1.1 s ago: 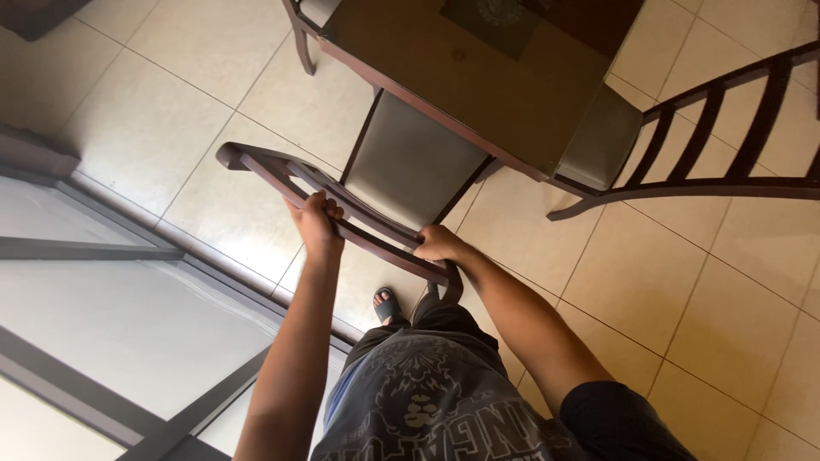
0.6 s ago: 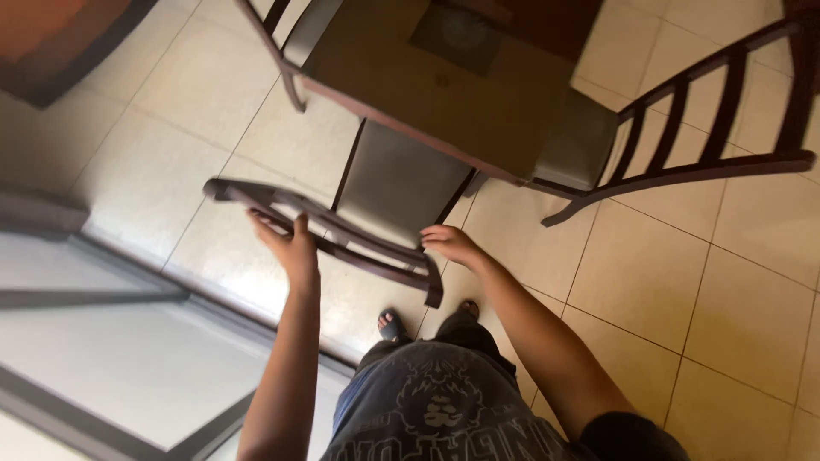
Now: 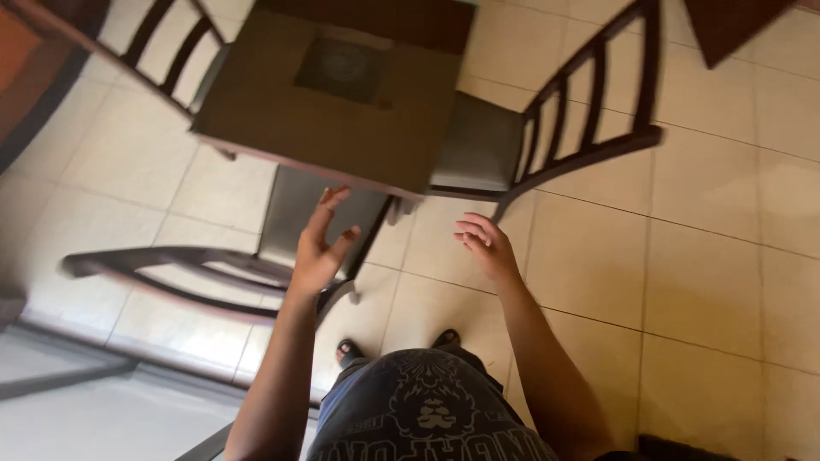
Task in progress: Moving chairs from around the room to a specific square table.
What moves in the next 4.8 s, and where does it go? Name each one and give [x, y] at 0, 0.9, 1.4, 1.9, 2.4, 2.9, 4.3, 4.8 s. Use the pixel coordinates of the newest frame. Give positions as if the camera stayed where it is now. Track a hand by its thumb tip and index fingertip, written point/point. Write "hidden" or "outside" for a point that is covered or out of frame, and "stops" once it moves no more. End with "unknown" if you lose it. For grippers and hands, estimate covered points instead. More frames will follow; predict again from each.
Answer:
left hand: [350, 228]/[343, 192] [624, 212]/[641, 186] [709, 188]/[729, 171] [791, 183]/[810, 169] outside outside outside outside
right hand: [468, 235]/[466, 216] [690, 270]/[713, 253] [743, 264]/[772, 253] outside outside outside outside outside

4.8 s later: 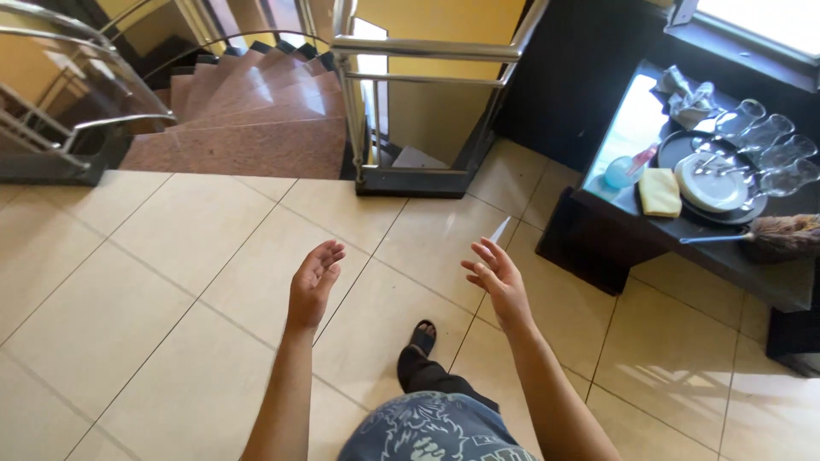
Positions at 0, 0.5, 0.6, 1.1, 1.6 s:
left hand: [335, 266]/[333, 242] [392, 194]/[394, 173] [404, 188]/[407, 169] [439, 143]/[448, 131] [468, 130]/[484, 125]
right hand: [480, 263]/[483, 239] [505, 199]/[506, 180] [517, 197]/[518, 180] [540, 196]/[552, 185] [513, 232]/[539, 233]

